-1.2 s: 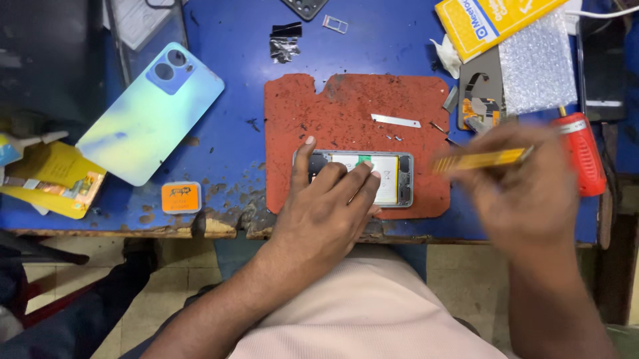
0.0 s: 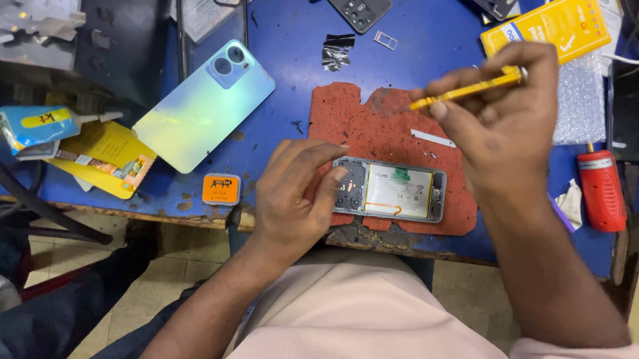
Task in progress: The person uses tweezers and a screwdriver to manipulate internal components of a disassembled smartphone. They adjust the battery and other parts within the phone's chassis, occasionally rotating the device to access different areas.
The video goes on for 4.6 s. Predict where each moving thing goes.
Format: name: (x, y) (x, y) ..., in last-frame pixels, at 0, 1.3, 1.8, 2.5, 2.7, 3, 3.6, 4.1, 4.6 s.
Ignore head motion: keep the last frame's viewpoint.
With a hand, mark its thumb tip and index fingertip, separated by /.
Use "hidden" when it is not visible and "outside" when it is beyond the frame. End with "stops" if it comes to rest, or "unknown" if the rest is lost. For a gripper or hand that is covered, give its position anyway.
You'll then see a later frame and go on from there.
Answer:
yellow precision screwdriver: (469, 90) (519, 203) (511, 189) (492, 180) (496, 171) (489, 179) (495, 172) (488, 176) (484, 176)
left hand: (345, 167)/(342, 149) (436, 196)/(437, 190) (419, 229)/(424, 163) (404, 220)/(403, 176) stops
right hand: (439, 102)/(493, 67) (486, 201)/(554, 188) (489, 189)/(535, 178) (470, 191)/(488, 177) (469, 176)/(498, 166) (464, 176)/(481, 161) (464, 178)/(486, 162) (464, 180)/(479, 168) (463, 185)/(474, 170)

